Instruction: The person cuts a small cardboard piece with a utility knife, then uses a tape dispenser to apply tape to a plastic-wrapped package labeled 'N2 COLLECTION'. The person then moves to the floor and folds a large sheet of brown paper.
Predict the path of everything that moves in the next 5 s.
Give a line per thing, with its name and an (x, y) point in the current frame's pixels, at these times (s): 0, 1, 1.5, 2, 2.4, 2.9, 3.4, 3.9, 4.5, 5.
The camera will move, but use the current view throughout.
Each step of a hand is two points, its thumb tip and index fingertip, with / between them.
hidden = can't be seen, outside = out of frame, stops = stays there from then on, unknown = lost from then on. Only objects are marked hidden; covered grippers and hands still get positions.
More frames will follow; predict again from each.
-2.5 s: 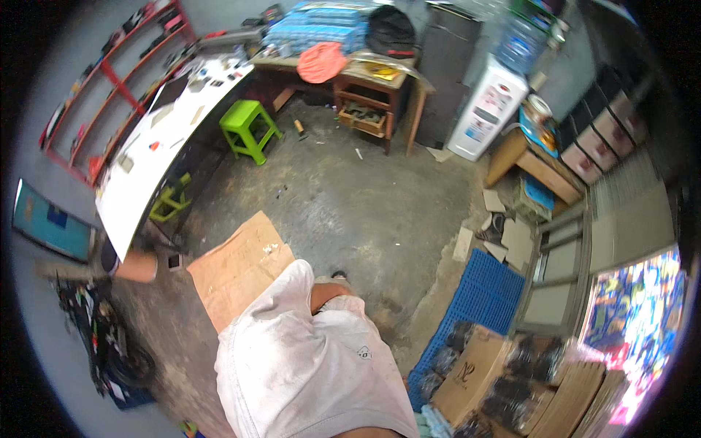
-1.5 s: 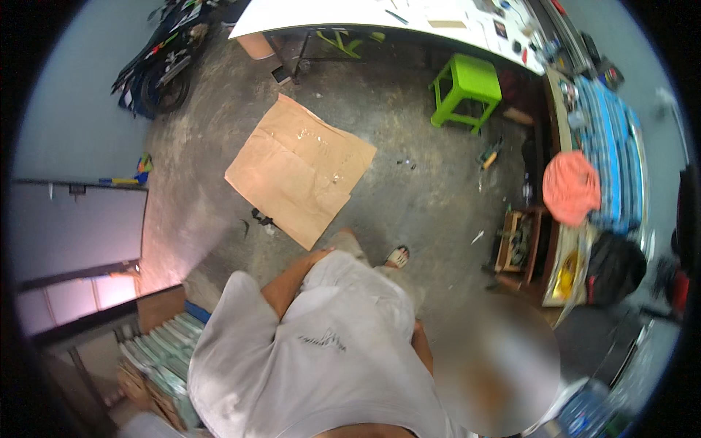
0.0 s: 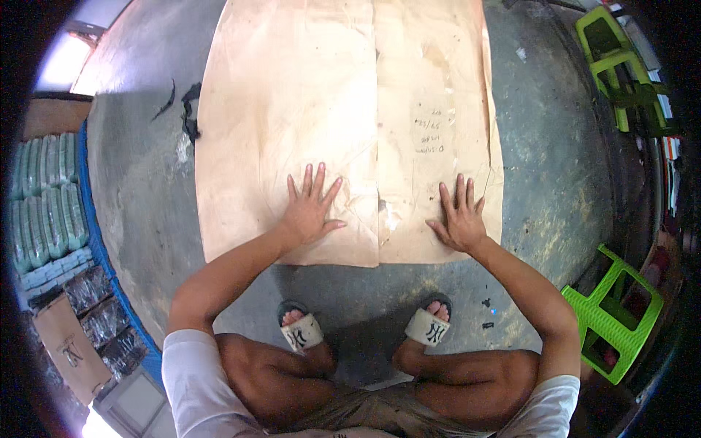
large brown paper sheet: (350, 126) (350, 126) (330, 110) (396, 96) (401, 105) (407, 106) (405, 108) (405, 110) (400, 114) (400, 121)
left hand: (341, 225)/(335, 180) (261, 168)/(245, 145) (214, 179)/(212, 171) (399, 196)/(391, 183) (406, 187)/(395, 184) (402, 192)/(396, 173) (367, 222)/(371, 183) (363, 213)/(368, 184) (323, 213)/(327, 162) (298, 167)/(316, 123)
right hand: (428, 222)/(442, 184) (371, 217)/(367, 184) (367, 216)/(364, 182) (383, 215)/(383, 195) (401, 202)/(395, 205) (417, 211)/(424, 214) (423, 205)/(436, 208) (338, 242)/(364, 220) (405, 283)/(396, 257) (470, 295)/(460, 274)

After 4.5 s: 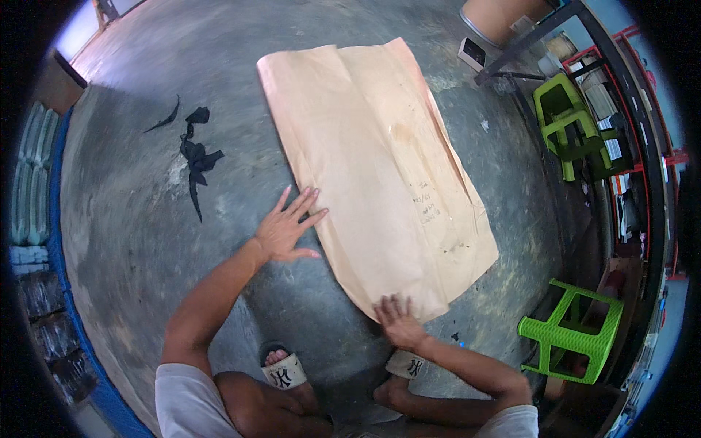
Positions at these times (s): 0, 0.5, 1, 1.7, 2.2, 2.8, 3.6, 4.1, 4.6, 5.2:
large brown paper sheet: (380, 175) (379, 182) (379, 213) (345, 273) (358, 236) (359, 300) (343, 246) (355, 258) (347, 259) (242, 255)
left hand: (320, 255)/(327, 210) (295, 211)/(319, 173) (273, 243)/(278, 234) (240, 331)/(241, 314) (287, 188)/(273, 161) (250, 283)/(243, 268) (245, 304)/(243, 275) (357, 318)/(354, 276) (362, 324)/(355, 277) (378, 311)/(364, 279)
right hand: (384, 324)/(376, 300) (444, 330)/(434, 313) (473, 351)/(469, 334) (485, 354)/(477, 344) (478, 237)/(484, 225) (464, 285)/(462, 272) (462, 299)/(463, 276) (406, 291)/(417, 269) (499, 281)/(495, 275) (251, 355)/(256, 337)

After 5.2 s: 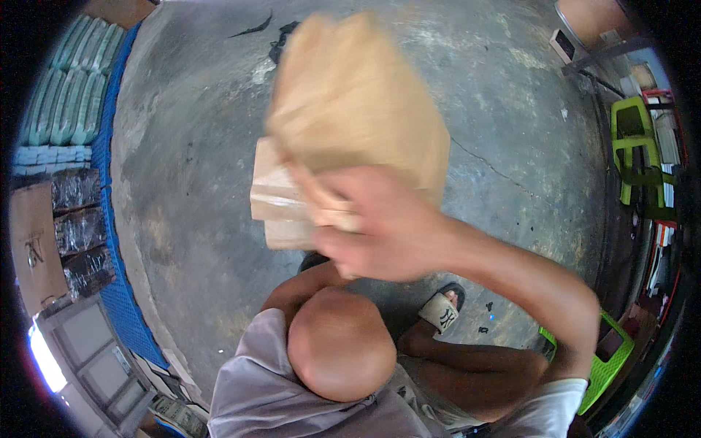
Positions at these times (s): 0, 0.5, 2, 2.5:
large brown paper sheet: (350, 131) (353, 196) hidden (360, 187)
left hand: (436, 253)/(430, 217) (334, 306)/(347, 298) unknown
right hand: (329, 237)/(338, 221) (288, 246)/(288, 235) (424, 244)/(463, 218) (408, 159)/(437, 131)

